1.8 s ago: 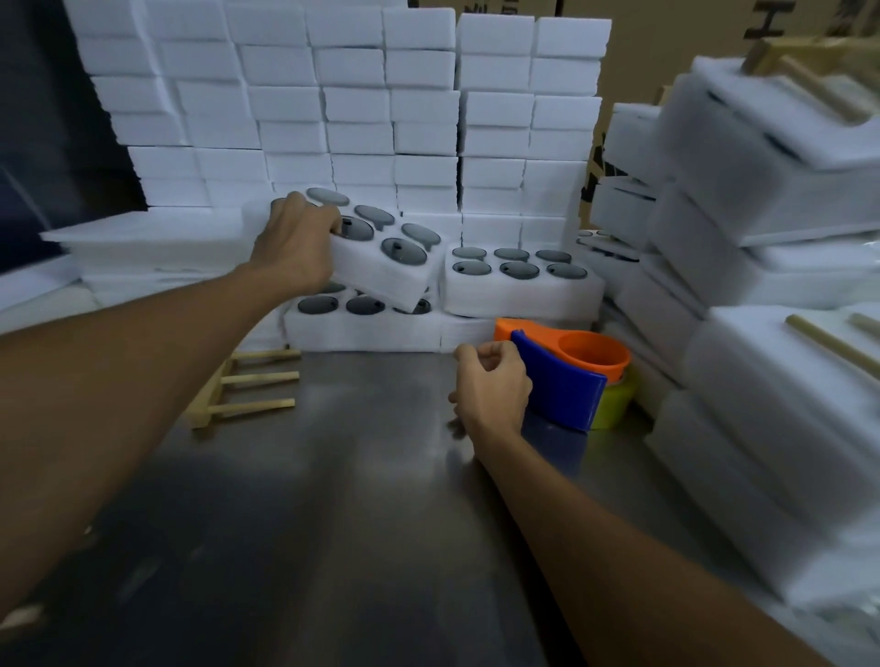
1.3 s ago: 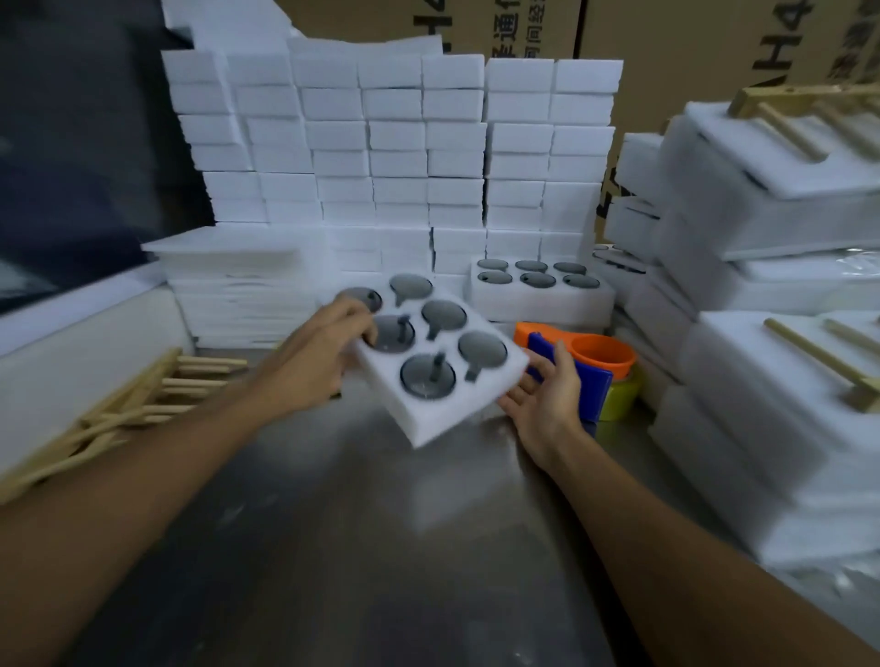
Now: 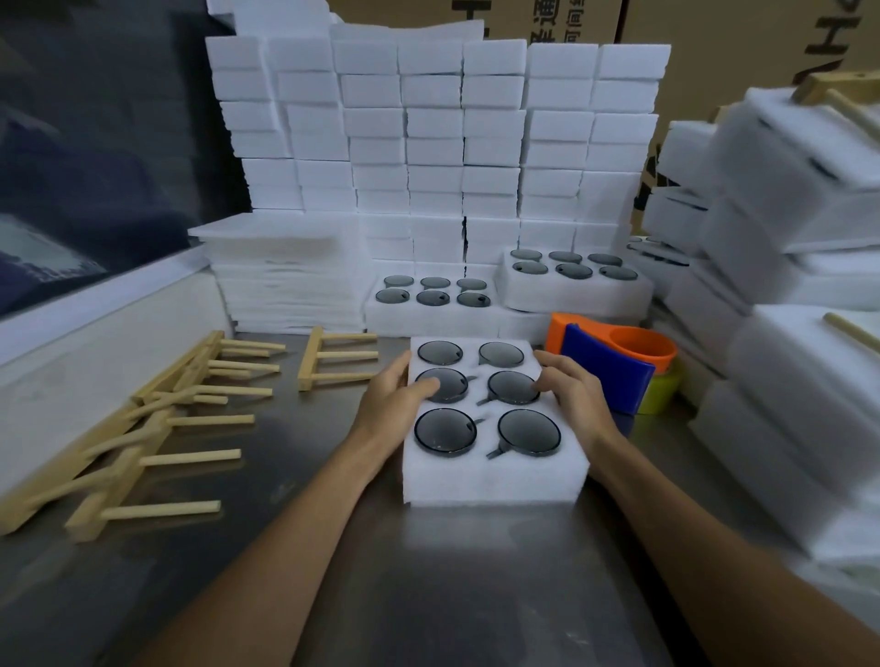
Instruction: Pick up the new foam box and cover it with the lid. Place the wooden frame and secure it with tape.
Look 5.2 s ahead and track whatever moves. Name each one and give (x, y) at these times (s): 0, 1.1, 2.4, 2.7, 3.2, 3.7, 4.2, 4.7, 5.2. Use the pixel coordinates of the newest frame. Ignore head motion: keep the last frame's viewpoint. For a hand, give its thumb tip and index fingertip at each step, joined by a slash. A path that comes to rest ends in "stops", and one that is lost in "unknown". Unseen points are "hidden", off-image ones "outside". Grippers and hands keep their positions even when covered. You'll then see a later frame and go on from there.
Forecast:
white foam tray with six glass cups: (488, 419) (491, 479) stops
white foam lid sheet: hidden (282, 226) (526, 283) (513, 253) (492, 292) (482, 390) (491, 392) (488, 404) (496, 407)
left hand: (436, 377)/(447, 358) (340, 270)/(324, 250) (466, 293)/(462, 274) (432, 271)/(433, 272) (438, 280)/(431, 300) (437, 361)/(404, 392) (445, 370)/(397, 383) (454, 365)/(438, 337) (322, 391)/(314, 364)
right hand: (532, 387)/(524, 358) (542, 352)/(542, 344) (547, 298)/(552, 284) (577, 263)/(573, 264) (541, 284)/(551, 267) (516, 372)/(525, 344) (521, 383)/(523, 351) (454, 376)/(471, 350) (459, 383)/(470, 351)

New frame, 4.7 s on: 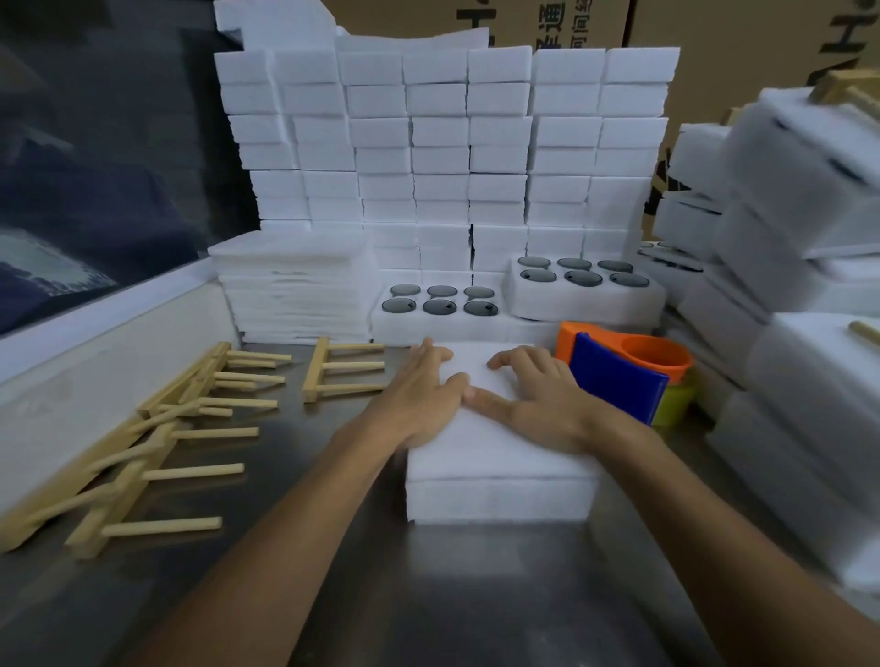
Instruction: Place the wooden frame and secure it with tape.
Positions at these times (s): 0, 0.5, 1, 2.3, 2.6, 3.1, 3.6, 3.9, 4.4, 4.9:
wooden three-peg frame: (338, 367) (338, 367) (346, 373) (494, 363) (493, 359) (494, 378) (477, 382) (474, 382) stops
left hand: (461, 376)/(445, 347) (327, 402)/(319, 375) (337, 385)/(332, 384) (443, 351)/(441, 359) (455, 362)/(447, 333) (454, 364)/(450, 341) (448, 359)/(448, 332) (450, 355)/(451, 327) (455, 359)/(456, 333) (469, 379)/(461, 336)
right hand: (460, 389)/(478, 361) (466, 395)/(477, 362) (475, 396)/(479, 361) (525, 344)/(510, 341) (538, 328)/(514, 339) (507, 374)/(504, 371) (481, 370)/(490, 379) (473, 371)/(480, 379) (469, 368)/(476, 375) (467, 367)/(479, 382)

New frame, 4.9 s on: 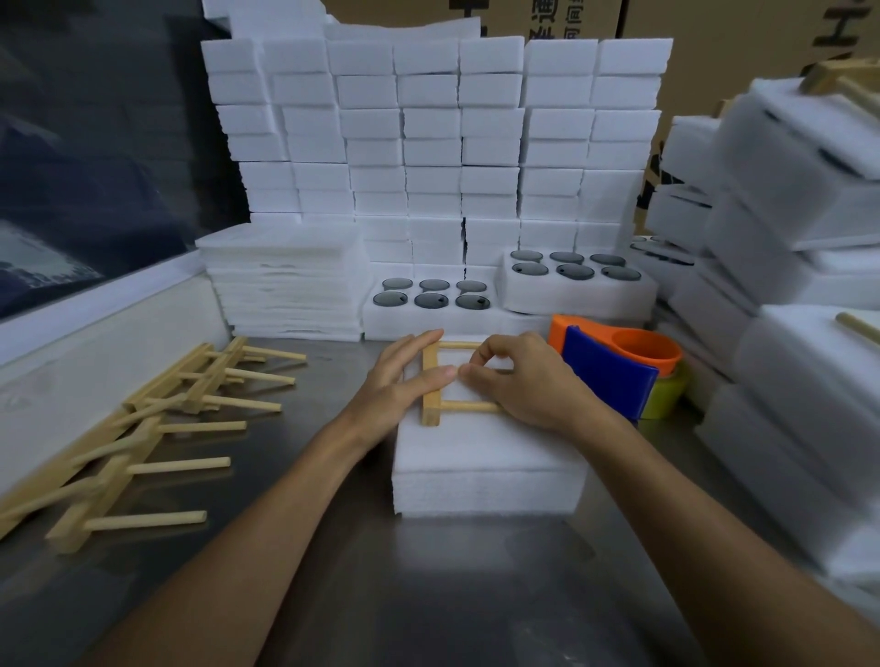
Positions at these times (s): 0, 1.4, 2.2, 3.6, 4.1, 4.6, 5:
blue and orange tape dispenser: (619, 364) (604, 356) (586, 302) (535, 312) (565, 316) (545, 330) (544, 331)
left hand: (457, 371)/(451, 329) (455, 370)/(447, 342) (455, 368)/(447, 340) (423, 321)/(421, 320) (347, 340)/(352, 350) (355, 382)/(358, 393) (385, 419)/(385, 424)
right hand: (455, 360)/(468, 375) (582, 335)/(630, 364) (606, 262)/(561, 273) (500, 291)/(521, 299) (535, 290)/(549, 302) (505, 321)/(529, 312) (505, 327)/(530, 318)

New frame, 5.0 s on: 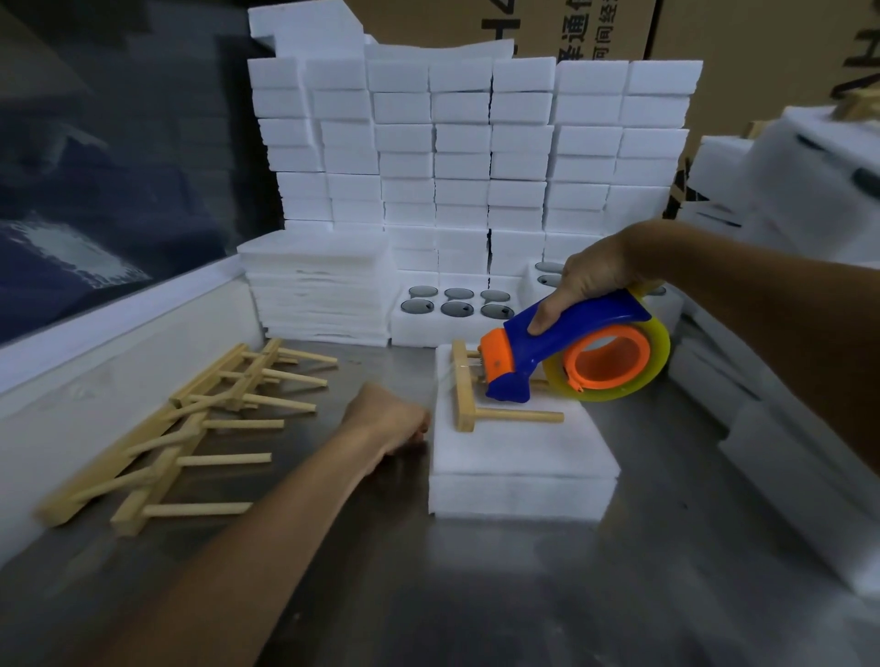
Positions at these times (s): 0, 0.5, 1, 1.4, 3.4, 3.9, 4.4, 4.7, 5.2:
wooden three-peg frame: (481, 388) (481, 388) (481, 388) (491, 388) (504, 384) stops
blue and orange tape dispenser: (577, 344) (579, 351) (580, 353) (596, 342) hidden hidden (663, 353) (614, 377) (648, 379)
left hand: (416, 423)/(416, 428) (435, 416)/(406, 428) (520, 371)/(491, 311) (522, 403)/(482, 331) stops
right hand: (538, 339)/(559, 330) (539, 339)/(561, 336) (542, 342)/(564, 339) (570, 331)/(584, 331) unknown

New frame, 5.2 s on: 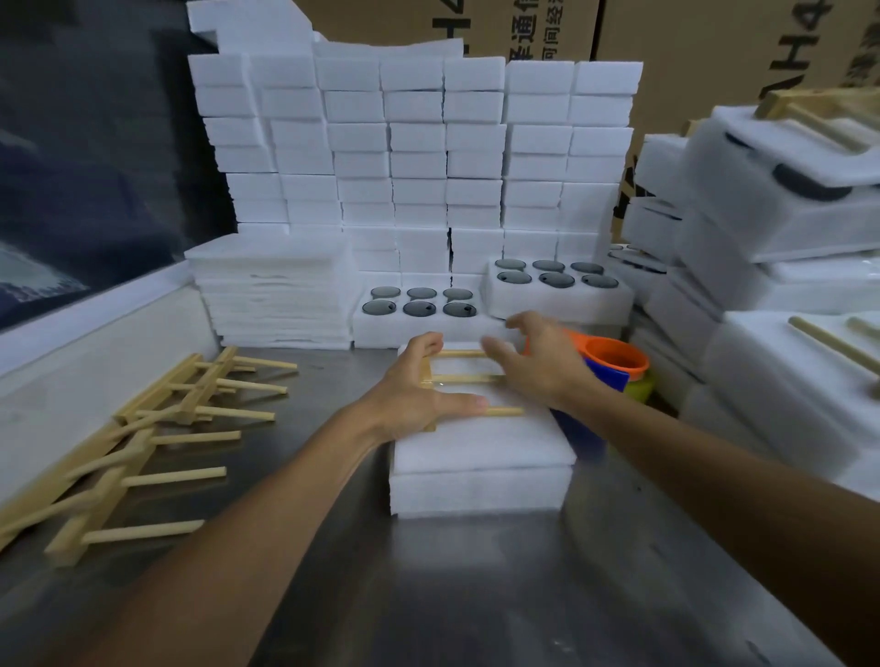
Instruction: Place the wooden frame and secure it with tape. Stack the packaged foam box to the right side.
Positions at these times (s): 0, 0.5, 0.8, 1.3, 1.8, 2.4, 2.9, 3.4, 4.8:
white foam tray with six glass cups: (478, 487) (478, 487) (478, 487) (477, 485) (475, 486) (476, 503) (470, 503) (644, 370) (865, 342)
white foam lid sheet: (478, 422) (478, 422) (477, 417) (475, 411) (473, 411) (475, 426) (492, 415) (690, 288) outside
wooden three-peg frame: (458, 381) (454, 380) (452, 381) (452, 381) (452, 381) (451, 393) (477, 365) (657, 241) outside
left hand: (484, 398)/(447, 332) (475, 385)/(430, 324) (449, 353)/(422, 340) (410, 345)/(455, 359) (411, 351)/(448, 359) (449, 387)/(446, 397) (467, 379)/(483, 365) (542, 280)/(564, 323) outside/(784, 301)
right hand: (483, 335)/(503, 318) (464, 353)/(500, 335) (477, 352)/(510, 340) (500, 365)/(512, 351) (499, 359)/(511, 350) (515, 381)/(523, 367) (571, 384)/(540, 375) outside/(813, 317) outside

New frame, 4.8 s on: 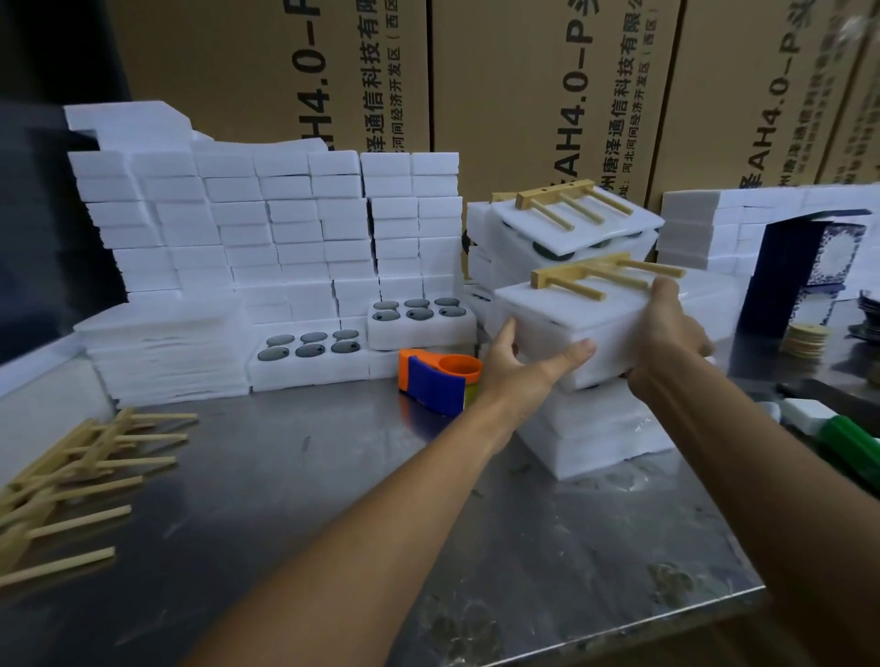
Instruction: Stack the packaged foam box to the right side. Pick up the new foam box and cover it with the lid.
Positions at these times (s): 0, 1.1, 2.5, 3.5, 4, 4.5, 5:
white foam tray with six glass cups: (612, 334) (604, 329) (585, 331) stops
white foam lid sheet: (612, 292) (604, 286) (587, 291) stops
white foam tray with six glass cups: (421, 325) (421, 325) (421, 325) (414, 323) (356, 326) (333, 368) (335, 428)
left hand: (598, 344)/(518, 315) (562, 309)/(515, 303) (379, 384)/(377, 394) (376, 306)/(361, 320) (334, 342)/(332, 341) (247, 364)/(259, 389) (283, 390)/(309, 395)
right hand: (659, 278)/(670, 328) (653, 276)/(659, 342) (428, 342)/(426, 356) (455, 313)/(479, 308) (407, 292)/(439, 290) (375, 343)/(411, 328) (368, 393)/(380, 370)

